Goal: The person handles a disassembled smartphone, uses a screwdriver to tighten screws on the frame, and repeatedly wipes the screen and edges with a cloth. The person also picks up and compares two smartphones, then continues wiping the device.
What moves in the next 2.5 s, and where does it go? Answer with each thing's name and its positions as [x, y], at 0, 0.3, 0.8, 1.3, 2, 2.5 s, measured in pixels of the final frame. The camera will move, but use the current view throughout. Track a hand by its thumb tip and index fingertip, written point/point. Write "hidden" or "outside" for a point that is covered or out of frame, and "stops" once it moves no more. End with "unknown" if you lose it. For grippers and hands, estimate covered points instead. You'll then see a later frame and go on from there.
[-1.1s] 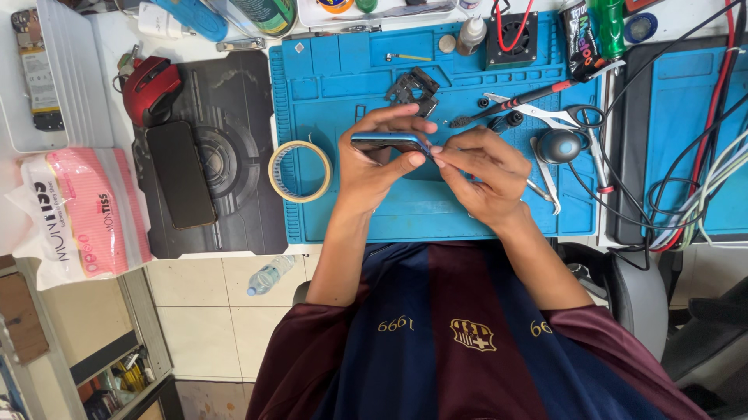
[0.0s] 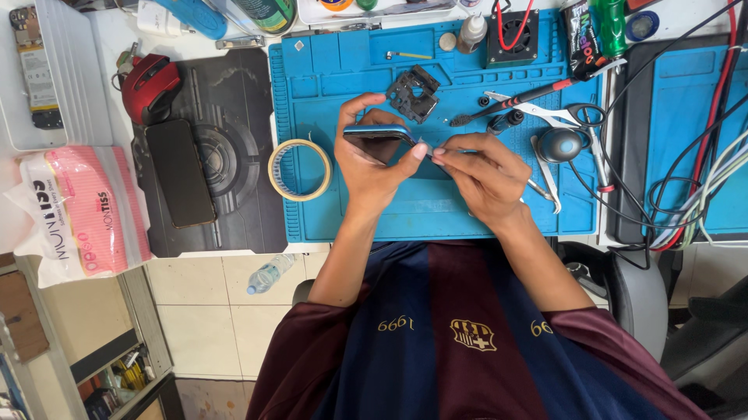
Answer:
blue-edged smartphone: [381, 144] [379, 143] [375, 146] [381, 141] [407, 141] [413, 145]
left hand: [424, 146]/[381, 96] [424, 145]/[379, 97] [418, 143]/[371, 95] [427, 148]/[360, 85] [448, 152]/[378, 83] [457, 161]/[392, 95]
right hand: [436, 157]/[440, 150] [435, 159]/[436, 150] [426, 165]/[430, 153] [425, 168]/[429, 142] [412, 192]/[429, 119] [442, 162]/[430, 136]

